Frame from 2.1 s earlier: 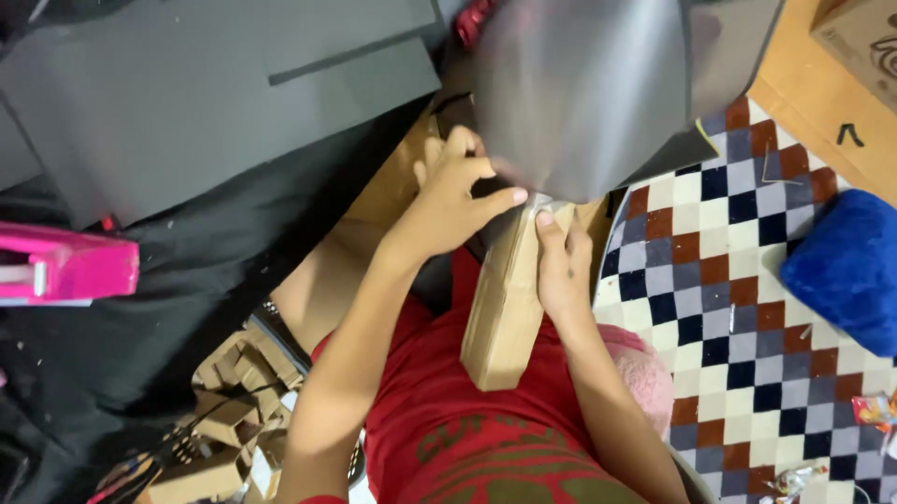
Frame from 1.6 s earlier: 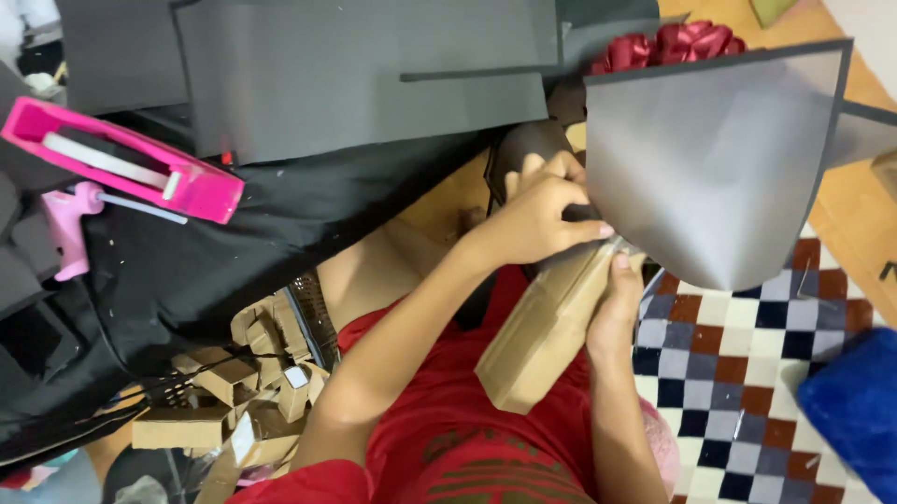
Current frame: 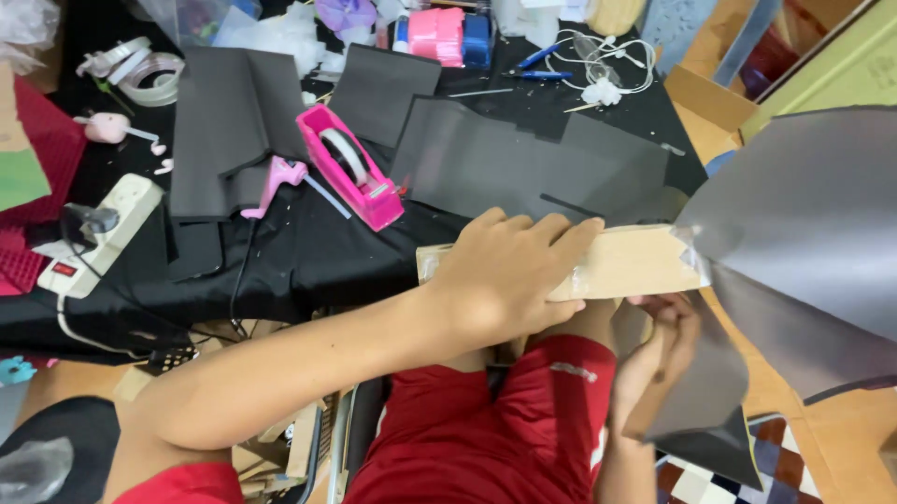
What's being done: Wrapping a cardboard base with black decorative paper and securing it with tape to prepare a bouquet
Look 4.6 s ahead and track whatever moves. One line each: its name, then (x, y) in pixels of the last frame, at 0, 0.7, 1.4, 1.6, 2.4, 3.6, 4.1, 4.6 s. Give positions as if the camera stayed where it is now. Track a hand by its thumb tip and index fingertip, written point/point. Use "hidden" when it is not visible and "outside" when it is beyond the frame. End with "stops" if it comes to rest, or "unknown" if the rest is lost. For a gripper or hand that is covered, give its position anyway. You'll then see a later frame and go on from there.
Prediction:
red flower bouquet with cardboard base and black paper wrap: (687, 255) (655, 101) (610, 116) (697, 218) (740, 428) (712, 445) (704, 442) (690, 440)
left hand: (573, 303)/(592, 221) (541, 183)/(535, 85) (545, 213)/(516, 138) (628, 307)/(600, 234) (745, 382)/(675, 356) (712, 351)/(725, 317) (688, 317)/(682, 321) (681, 316)/(668, 321)
right hand: (661, 317)/(659, 293) (604, 87)/(609, 76) (643, 191)/(630, 172) (695, 249)/(674, 253) (735, 432)/(704, 427) (696, 448)/(701, 456) (699, 447)/(709, 447) (678, 442)/(682, 445)

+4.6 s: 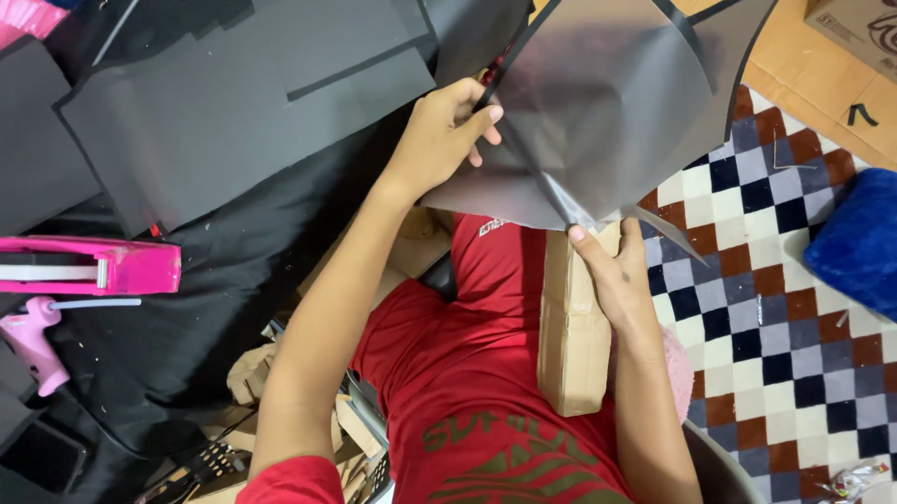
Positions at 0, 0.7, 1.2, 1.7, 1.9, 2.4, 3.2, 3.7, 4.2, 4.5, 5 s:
red flower bouquet with cardboard base and black paper wrap: (584, 217) (577, 218) (592, 203) (565, 185) (559, 186) (529, 239) (502, 259) (504, 262) (494, 259) (503, 265) (504, 268)
left hand: (496, 108)/(491, 122) (496, 109)/(480, 112) (560, 265)/(547, 240) (565, 287)/(555, 195) (539, 273)/(538, 197) (486, 289)/(508, 238) (463, 307)/(493, 258) (466, 311)/(490, 259) (462, 327)/(472, 251) (470, 332)/(480, 257) (470, 325)/(478, 263)
right hand: (577, 227)/(591, 217) (578, 229)/(607, 261) (596, 208)/(610, 239) (563, 215)/(578, 202) (549, 259)/(558, 237) (521, 211)/(510, 197) (485, 258)/(513, 247) (499, 239)/(507, 247) (563, 229)/(487, 233) (556, 230)/(495, 238) (524, 237)/(494, 252)

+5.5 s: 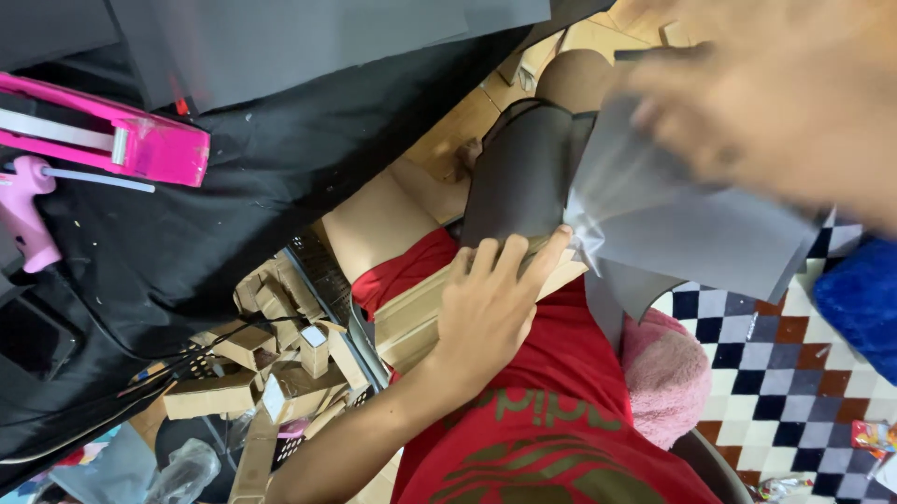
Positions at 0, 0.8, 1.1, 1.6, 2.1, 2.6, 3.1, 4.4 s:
red flower bouquet with cardboard base and black paper wrap: (580, 238) (562, 222) (573, 221) (584, 235) (585, 240) (585, 210) (509, 203) (458, 197)
left hand: (523, 300)/(563, 230) (491, 269)/(539, 215) (513, 253)/(555, 216) (525, 266)/(566, 228) (527, 263)/(570, 232) (523, 271)/(564, 197) (482, 274)/(477, 204) (447, 272)/(440, 188)
right hand: (725, 185)/(623, 91) (828, 74)/(831, 64) (601, 192)/(553, 163) (590, 217)/(518, 169) (582, 208)/(509, 178) (652, 207)/(665, 175) (320, 176)/(330, 182) (112, 148)/(124, 153)

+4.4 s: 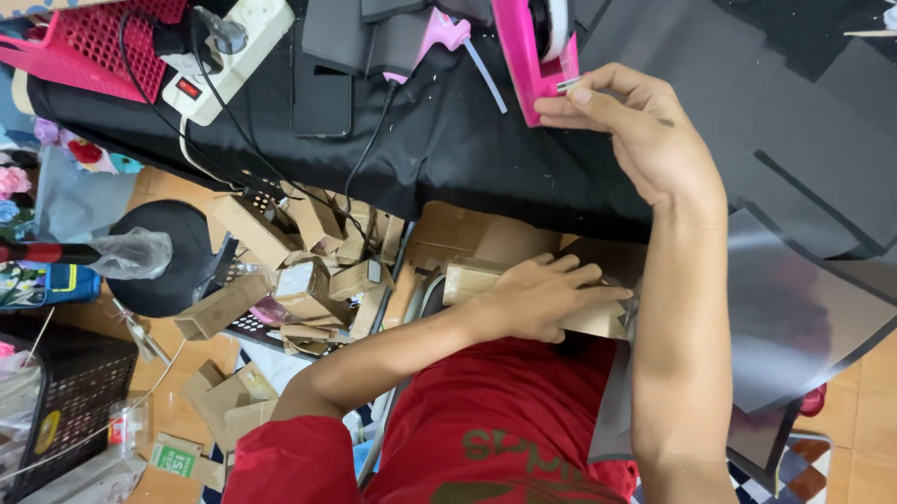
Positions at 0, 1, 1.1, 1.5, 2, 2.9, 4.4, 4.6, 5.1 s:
red flower bouquet with cardboard base and black paper wrap: (631, 308) (663, 338) (679, 354) (728, 416) (769, 416) (768, 418) (761, 429) (766, 428) (865, 458)
piece of clear tape: (565, 84) (661, 138) (719, 219) (783, 420) (787, 421) (788, 391) (751, 414) (763, 420) hidden
left hand: (558, 341)/(629, 291) (578, 358)/(664, 322) (584, 373)/(680, 336) (657, 384)/(727, 399) (697, 384)/(769, 380) (697, 381)/(780, 377) (711, 398)/(789, 401) (708, 399)/(781, 394) (781, 480)/(842, 453)
right hand: (573, 94)/(564, 99) (670, 151)/(662, 150) (733, 225)/(720, 223) (817, 437)/(795, 430) (798, 449)/(797, 428) (824, 433)/(762, 415) (770, 411)/(750, 374) (780, 416)/(802, 356) (839, 479)/(807, 476)

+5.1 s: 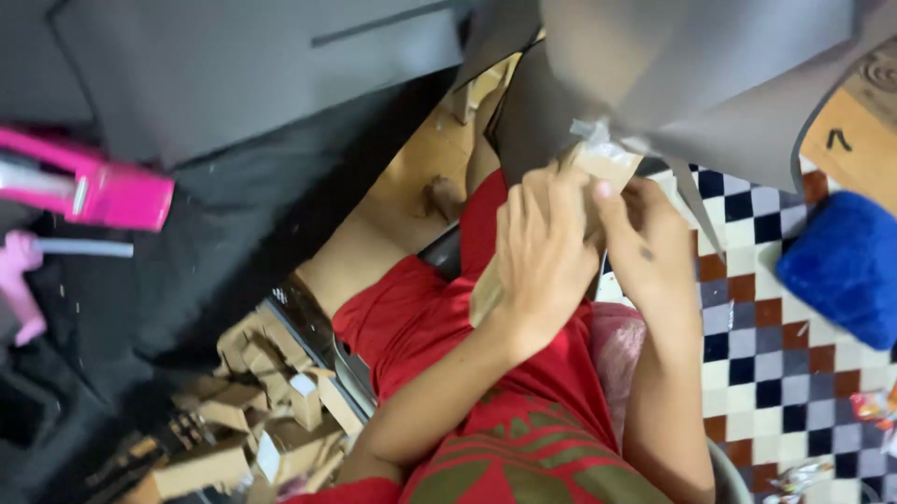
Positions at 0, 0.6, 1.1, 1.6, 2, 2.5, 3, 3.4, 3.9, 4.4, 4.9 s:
red flower bouquet with cardboard base and black paper wrap: (605, 147) (659, 156) (675, 151) (658, 151) (645, 154) (626, 156) (619, 166) (609, 172) (596, 177) (581, 184) (576, 178)
left hand: (592, 220)/(579, 170) (551, 139)/(512, 127) (551, 189)/(533, 164) (546, 249)/(518, 217) (551, 269)/(529, 247) (549, 241)/(531, 231) (609, 177)/(610, 175) (603, 167)/(583, 178) (585, 171)/(564, 183) (573, 181)/(558, 181) (555, 181)/(553, 168)
right hand: (606, 182)/(609, 192) (670, 160)/(666, 153) (716, 130)/(687, 134) (706, 112)/(673, 140) (691, 131)/(669, 155) (671, 153)/(638, 154) (647, 161)/(607, 174) (615, 173)/(593, 151) (590, 188)/(583, 158) (570, 190)/(578, 167) (568, 171)/(573, 160)

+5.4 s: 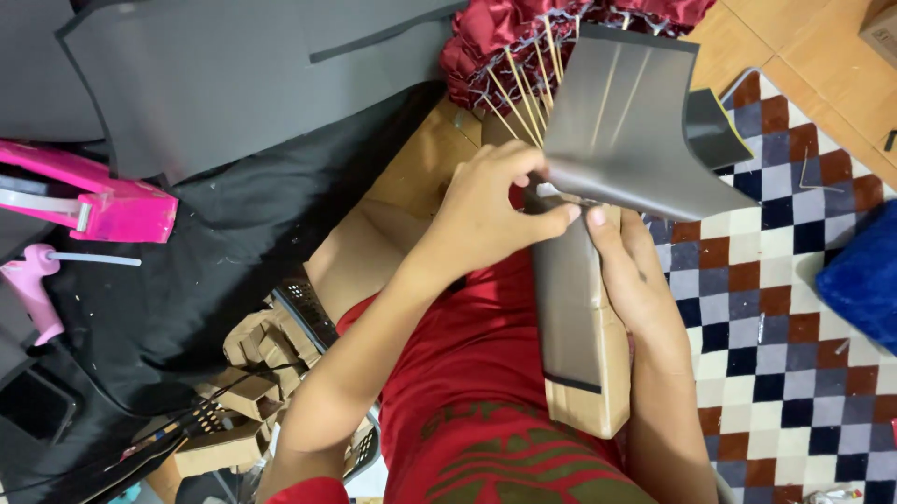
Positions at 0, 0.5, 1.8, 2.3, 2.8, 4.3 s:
red flower bouquet with cardboard base and black paper wrap: (572, 199) (607, 185) (607, 168) (576, 162) (580, 221) (580, 230)
left hand: (570, 221)/(554, 191) (585, 87)/(565, 54) (556, 225)/(615, 168) (519, 248)/(567, 160) (512, 290)/(571, 216) (533, 308)/(566, 223)
right hand: (576, 182)/(592, 176) (649, 198)/(617, 199) (584, 211)/(598, 202) (653, 241)/(650, 241) (825, 170)/(835, 177) (651, 215)/(694, 187)

